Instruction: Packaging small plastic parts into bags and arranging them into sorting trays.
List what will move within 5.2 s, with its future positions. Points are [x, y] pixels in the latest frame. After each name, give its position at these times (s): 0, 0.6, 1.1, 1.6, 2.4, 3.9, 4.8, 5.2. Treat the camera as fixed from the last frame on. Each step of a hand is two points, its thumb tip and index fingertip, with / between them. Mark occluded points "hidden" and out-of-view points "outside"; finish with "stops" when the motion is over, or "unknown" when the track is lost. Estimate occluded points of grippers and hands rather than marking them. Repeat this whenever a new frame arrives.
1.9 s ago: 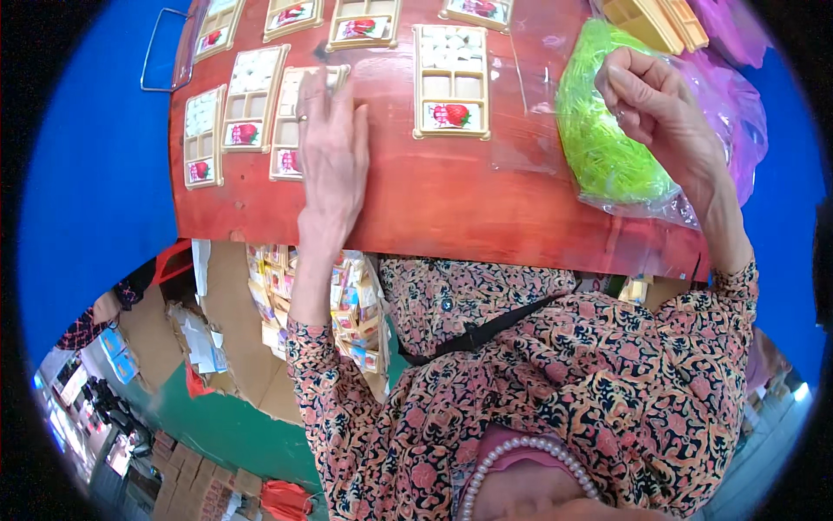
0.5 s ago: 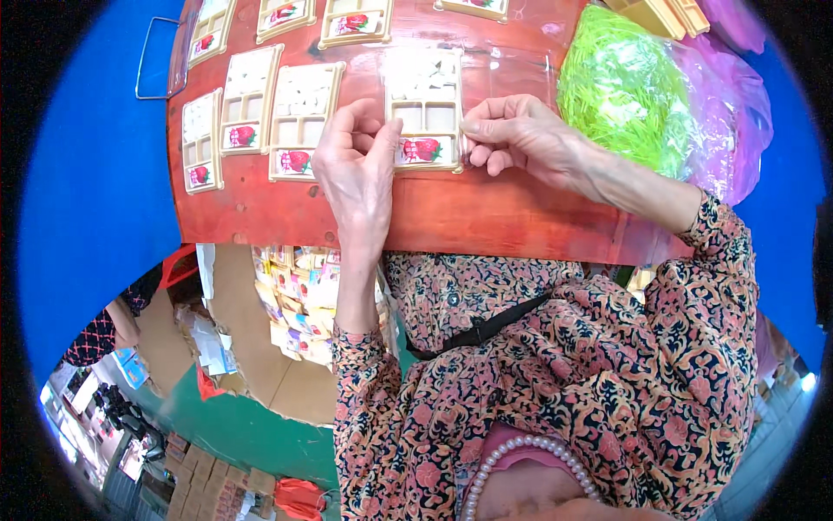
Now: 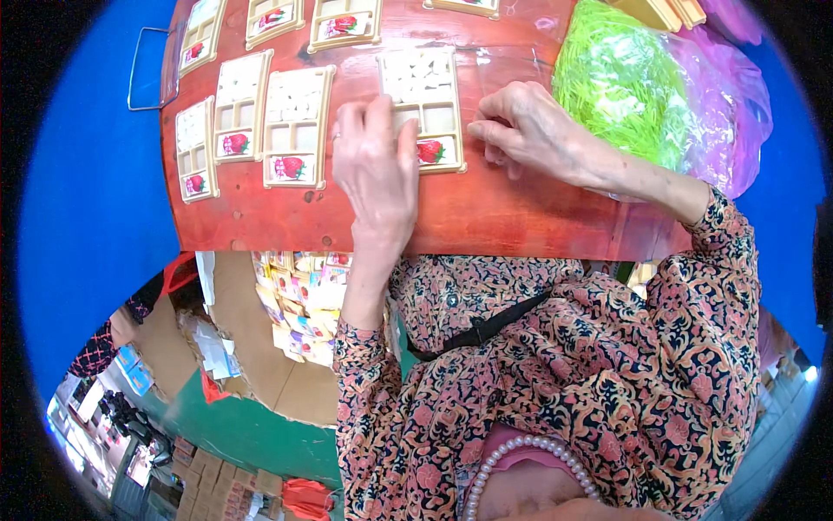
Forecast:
beige compartment tray with strawberry label: [422, 109] [401, 105] [391, 131] stops
beige compartment tray with strawberry label: [346, 16] [346, 16] [346, 16] [346, 16] outside [336, 5] [339, 2] outside
clear plastic lid: [422, 108] [400, 105] [392, 131] stops
clear plastic lid: [505, 81] [496, 83] [496, 107] [460, 73] outside outside outside outside
left hand: [413, 128]/[392, 104] [440, 120]/[427, 67] [460, 78]/[448, 51] [425, 59]/[410, 41] [353, 23]/outside [295, 26]/[289, 19] [309, 14]/[300, 19] [377, 13]/outside
right hand: [476, 126]/[492, 135] [494, 114]/[520, 121] [525, 123]/[531, 133] [497, 59]/[504, 71] outside outside outside outside

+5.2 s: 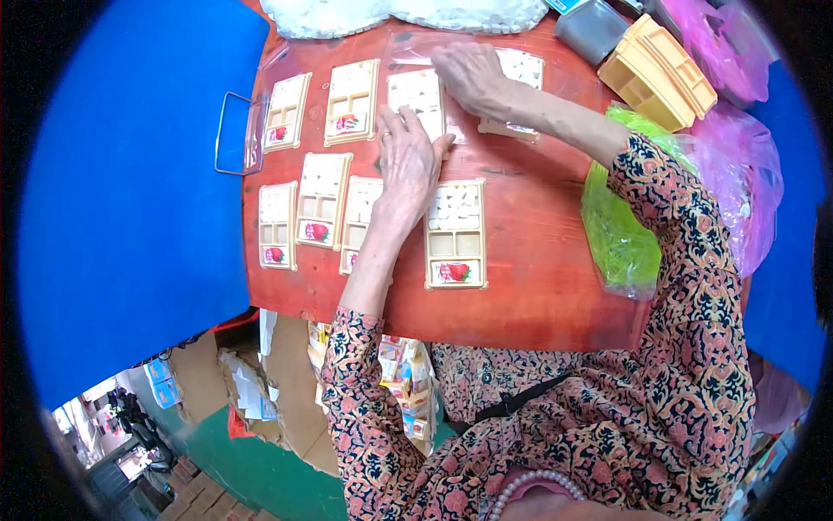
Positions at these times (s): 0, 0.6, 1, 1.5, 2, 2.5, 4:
beige compartment tray with strawberry label: [351, 100] [351, 100] [351, 100] [351, 100] [346, 107] [334, 106] [355, 98]
clear plastic lid: [423, 49] [401, 47] [385, 102] [345, 107] [346, 107] [334, 106] [355, 103]
clear plastic lid: [254, 135] [254, 135] [254, 135] [254, 135] [254, 135] [238, 143] [264, 114]
left hand: [446, 139]/[407, 109] [439, 136]/[394, 102] [352, 99]/[355, 102] [324, 107]/[321, 103] [326, 113]/[323, 117] [274, 115]/[263, 112] [243, 129]/[252, 128]
right hand: [441, 72]/[448, 70] [442, 50]/[441, 44] [410, 58]/[409, 72] [366, 100]/[378, 116] [364, 109]/[372, 119] [337, 98]/[344, 93] [314, 23]/[315, 20]

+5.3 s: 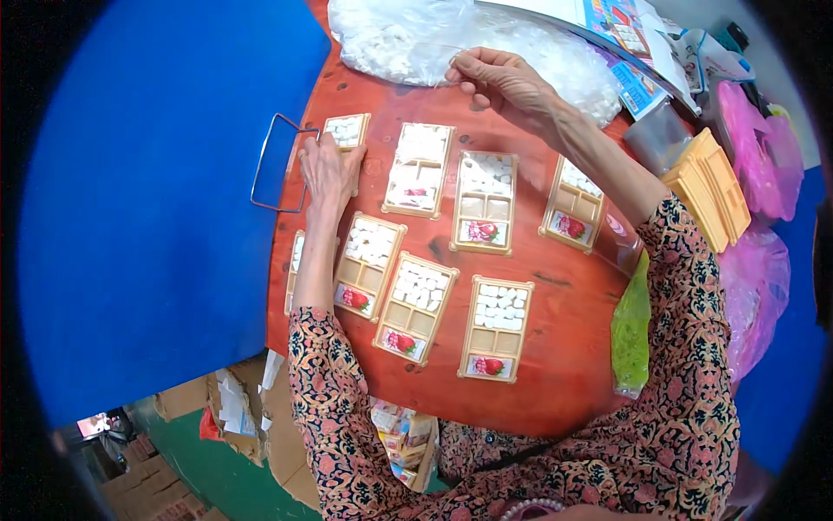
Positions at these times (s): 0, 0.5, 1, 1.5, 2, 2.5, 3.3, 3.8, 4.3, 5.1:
clear plastic lid: [338, 150] [339, 155] [358, 142] stops
clear plastic lid: [423, 65] [462, 89] [545, 56] [552, 47] [576, 101] [598, 174] [574, 194] [588, 187] stops
clear plastic lid: hidden hidden hidden [366, 65] [387, 71] [599, 230] [546, 255] [467, 325] [534, 368] [509, 280]
left hand: [362, 151]/[331, 142] [362, 157]/[341, 151] [408, 102]/[391, 98] [405, 55]/[401, 61] [398, 86]/[399, 86] [587, 261]/[585, 202] [527, 297]/[529, 284] [440, 348]/[433, 347] [514, 369]/[516, 356] [492, 297]/[485, 282]
right hand: [461, 58]/[453, 70] [494, 58]/[489, 70] [586, 25]/[583, 29] [592, 23]/[588, 27] [659, 52]/[655, 63] [697, 214]/[687, 231] [645, 253]/[642, 251] [650, 283]/[654, 276] [555, 397]/[556, 394] [626, 374]/[627, 363]

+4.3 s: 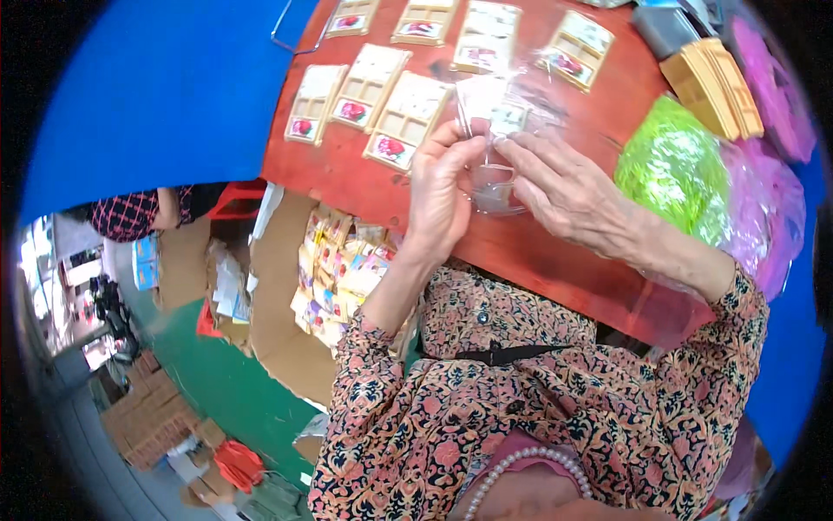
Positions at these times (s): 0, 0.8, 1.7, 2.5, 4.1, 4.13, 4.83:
clear plastic lid: [501, 137] [467, 42] outside hidden hidden hidden hidden
left hand: [476, 131]/[480, 122] [447, 47]/[442, 39] outside outside [468, 84]/[454, 46] [470, 83]/[455, 44] [544, 161]/[547, 105]
right hand: [533, 190]/[532, 176] [610, 136]/[605, 110] [665, 153]/[670, 144] [654, 163]/[652, 154] [533, 188]/[509, 125] [533, 188]/[510, 124] [573, 74]/[582, 38]

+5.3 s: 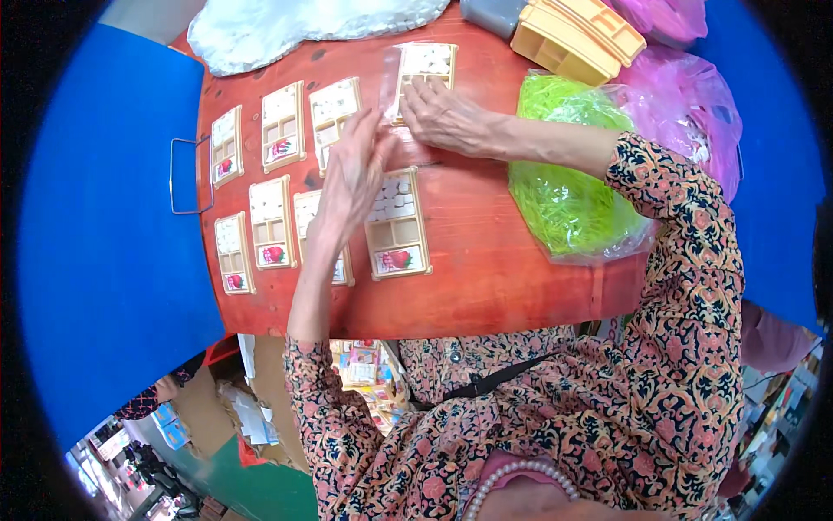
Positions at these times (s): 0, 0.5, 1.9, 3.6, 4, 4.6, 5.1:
beige compartment tray with strawberry label: [424, 82] [421, 81] [432, 76] [443, 79] [437, 80] stops
clear plastic lid: [410, 89] [420, 81] [430, 77] [440, 79] [434, 81] [427, 74] [426, 78]
left hand: [391, 138]/[380, 111] [407, 75]/[393, 76] [465, 88]/[432, 47] [466, 111]/[425, 54] [456, 99]/[424, 55] [412, 67]/[400, 58] [417, 70]/[396, 60]
right hand: [428, 115]/[419, 93] [451, 61]/[458, 70] [466, 70]/[450, 40] [475, 40]/[478, 40] [489, 47]/[489, 49] [470, 76]/[442, 39] [468, 86]/[439, 48]

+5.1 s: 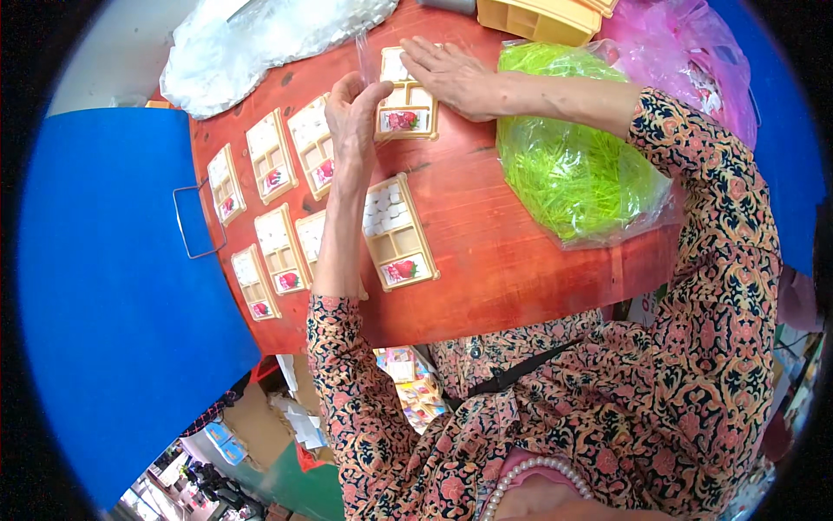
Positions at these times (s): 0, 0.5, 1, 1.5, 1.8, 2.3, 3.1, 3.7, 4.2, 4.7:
beige compartment tray with strawberry label: [316, 145] [316, 145] [316, 145] [316, 145] [316, 145] [316, 145] [316, 145] [316, 145] [316, 145] [341, 140]
beige compartment tray with strawberry label: [407, 92] [408, 93] [409, 92] [416, 92] [415, 94] [418, 97] [409, 106] [408, 110] [405, 97] [402, 102]
clear plastic lid: [323, 150] [323, 150] [323, 150] [323, 150] [323, 150] [323, 150] [323, 150] [323, 150] [323, 150] [342, 139]
clear plastic lid: [398, 87] [399, 87] [401, 86] [416, 92] [415, 94] [418, 97] [409, 106] [408, 110] [405, 97] [402, 102]
left hand: [384, 85]/[364, 76] [385, 84]/[366, 76] [382, 80]/[362, 72] [442, 99]/[410, 83] [447, 100]/[395, 70] [446, 101]/[400, 70] [450, 175]/[402, 131] [446, 188]/[402, 145] [421, 173]/[381, 139] [366, 143]/[341, 110]
right hand: [443, 84]/[403, 53] [431, 97]/[390, 69] [430, 120]/[389, 99] [468, 62]/[445, 33] [457, 83]/[426, 52] [456, 89]/[422, 61] [413, 126]/[410, 72] [399, 139]/[379, 90] [391, 115]/[370, 79] [389, 116]/[366, 80]

